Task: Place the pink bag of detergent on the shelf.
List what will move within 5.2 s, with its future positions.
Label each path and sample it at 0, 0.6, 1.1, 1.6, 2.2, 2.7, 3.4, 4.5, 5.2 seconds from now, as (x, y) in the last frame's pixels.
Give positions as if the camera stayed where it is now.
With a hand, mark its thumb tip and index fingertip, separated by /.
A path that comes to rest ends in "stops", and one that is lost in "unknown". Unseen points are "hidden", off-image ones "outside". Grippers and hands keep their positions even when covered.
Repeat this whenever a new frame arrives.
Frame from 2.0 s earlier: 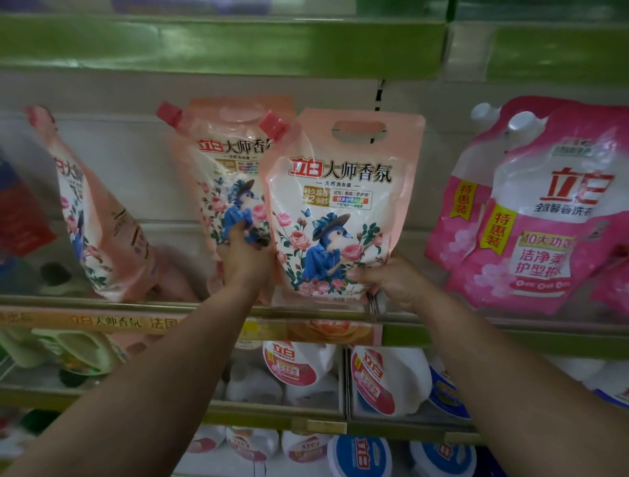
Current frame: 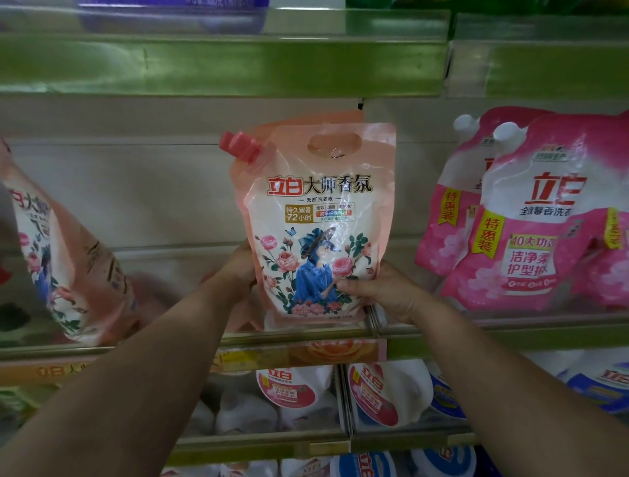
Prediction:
pale pink floral detergent pouch: (285, 126) (298, 120) (299, 119) (293, 121) (235, 221) stops
pale pink floral detergent pouch: (64, 256) (64, 256) (64, 256) (64, 256) (64, 256) (64, 256) (60, 241) (187, 232) (184, 232)
left hand: (267, 256)/(273, 246) (267, 240)/(284, 249) (264, 245)/(278, 262) (261, 259)/(273, 272) (257, 270)/(273, 282) (160, 320)/(174, 326) (7, 261)/outside (137, 263)/(136, 249) (137, 268)/(137, 260)
right hand: (336, 287)/(332, 274) (333, 287)/(333, 269) (329, 283)/(333, 268) (335, 280)/(356, 263) (353, 271)/(389, 259) (242, 331)/(262, 317) (29, 296)/(71, 270) (214, 247)/(229, 246) (195, 295)/(224, 269)

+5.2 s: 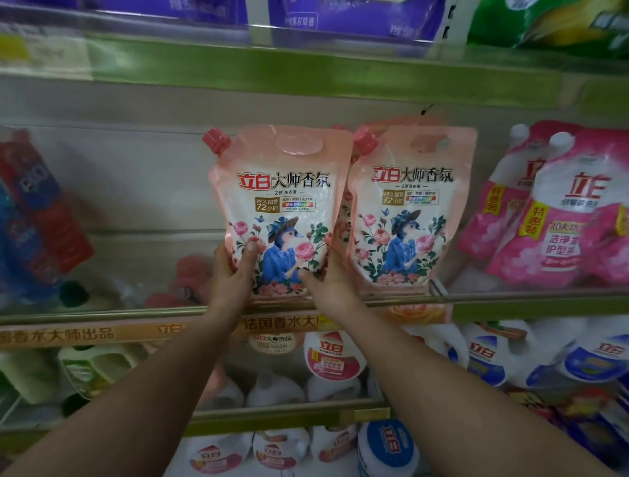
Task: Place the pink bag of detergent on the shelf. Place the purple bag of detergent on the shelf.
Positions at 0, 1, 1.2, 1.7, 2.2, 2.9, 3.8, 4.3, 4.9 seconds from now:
pale pink floral detergent pouch: (283, 211) (268, 213) (264, 214) (264, 213) (273, 211) (278, 242) stops
left hand: (252, 240)/(239, 235) (249, 243)/(239, 250) (244, 244)/(234, 256) (251, 247)/(243, 258) (246, 236)/(230, 238) outside outside outside outside
right hand: (297, 265)/(313, 245) (305, 293)/(309, 265) (304, 298)/(308, 262) (310, 295)/(314, 262) (307, 248)/(315, 225) outside outside outside outside

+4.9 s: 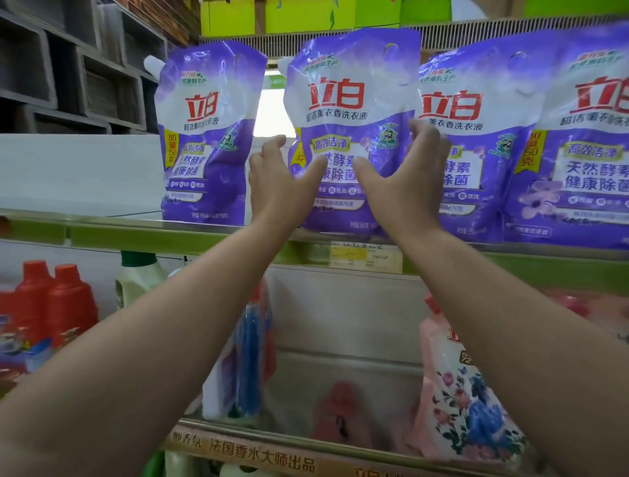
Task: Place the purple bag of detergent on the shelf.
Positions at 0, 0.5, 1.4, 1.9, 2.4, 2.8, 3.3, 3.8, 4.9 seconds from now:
purple detergent pouch: (206, 133) (206, 133) (236, 136) (260, 135) (283, 134) (280, 135) (293, 138) (296, 141) (306, 137)
purple detergent pouch: (352, 133) (350, 135) (341, 139) (345, 144) (355, 146) (362, 143) stops
left hand: (319, 150)/(282, 135) (242, 168)/(181, 142) (242, 170)/(225, 152) (266, 170)/(247, 150) (263, 147)/(233, 141) (275, 172)/(252, 164) (248, 149)/(251, 175) (242, 136)/(268, 166) (244, 139)/(268, 165)
right hand: (355, 152)/(409, 122) (332, 159)/(392, 126) (326, 180)/(389, 145) (326, 181)/(384, 151) (324, 182)/(358, 165) (334, 128)/(335, 149) (313, 171)/(319, 159) (333, 137)/(354, 151) (339, 144)/(364, 148)

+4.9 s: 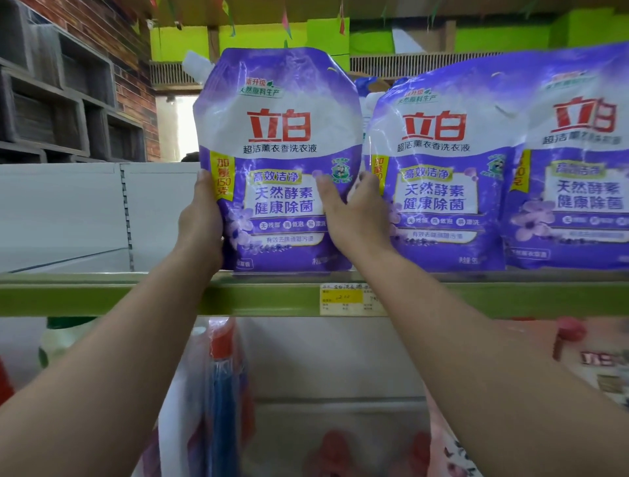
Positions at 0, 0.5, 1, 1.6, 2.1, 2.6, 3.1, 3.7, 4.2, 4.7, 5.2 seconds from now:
purple detergent pouch: (439, 165) (439, 165) (449, 165) (427, 171) (425, 171) (419, 171) (418, 172) (427, 176) (464, 172) (457, 172) (453, 172)
purple detergent pouch: (575, 157) (575, 157) (575, 157) (575, 157) (575, 157) (574, 164) (568, 167) (514, 173) (522, 158) (532, 142) (522, 134)
left hand: (206, 167)/(237, 195) (343, 159)/(332, 149) (436, 177)/(393, 165) (425, 197)/(360, 187) (421, 196)/(355, 176) (411, 194)/(355, 178) (390, 192)/(354, 176) (395, 197)/(375, 180) (447, 222)/(414, 187) (451, 229)/(403, 194) (448, 228)/(393, 193)
right hand: (320, 169)/(346, 173) (469, 164)/(504, 155) (451, 187)/(477, 187) (438, 207)/(437, 201) (461, 176)/(471, 180) (576, 173)/outside (565, 186)/(580, 192) (487, 196)/(492, 205) (455, 202)/(466, 214) (460, 208)/(462, 213) (459, 211)/(460, 217)

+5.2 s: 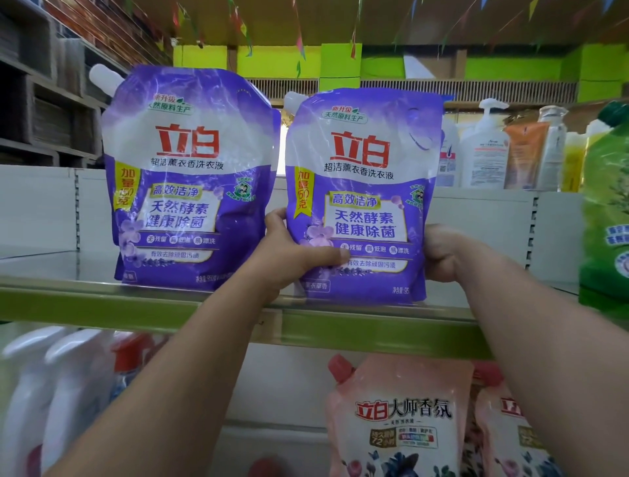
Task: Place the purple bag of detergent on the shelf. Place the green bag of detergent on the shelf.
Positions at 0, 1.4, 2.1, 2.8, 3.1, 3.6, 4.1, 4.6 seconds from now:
purple detergent pouch: (435, 162) (435, 176) (439, 189) stops
green deer detergent pouch: (606, 216) (606, 216) (606, 216) (606, 216) (606, 216) (606, 216) (593, 194) (572, 192)
left hand: (345, 253)/(304, 213) (345, 239)/(297, 197) (338, 224)/(297, 201) (384, 224)/(335, 199) (478, 263)/(416, 232) (624, 262)/(531, 225) outside/(564, 217) outside/(543, 222)
right hand: (381, 237)/(379, 243) (407, 229)/(409, 235) (426, 225)/(431, 229) (470, 234)/(481, 241) (537, 258)/(548, 266) outside outside outside

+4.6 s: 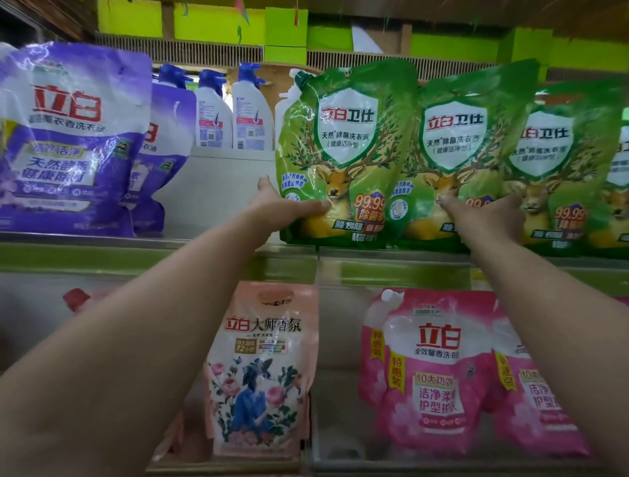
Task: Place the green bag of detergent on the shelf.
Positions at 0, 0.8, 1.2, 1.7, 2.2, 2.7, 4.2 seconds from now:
green deer detergent pouch: (344, 155) (340, 154) (315, 153) (280, 154) (270, 150) stops
green deer detergent pouch: (462, 155) (428, 162) (385, 161) (349, 161) (331, 138) hidden hidden
left hand: (326, 200)/(267, 175) (326, 206)/(301, 200) (292, 206)/(270, 197) (254, 203)/(239, 195) (238, 200)/(221, 186) stops
right hand: (444, 192)/(505, 197) (400, 191)/(432, 194) (350, 194)/(363, 194) (324, 187)/(325, 188) (295, 193)/(287, 192) (293, 188)/(284, 193) (291, 191)/(284, 185)

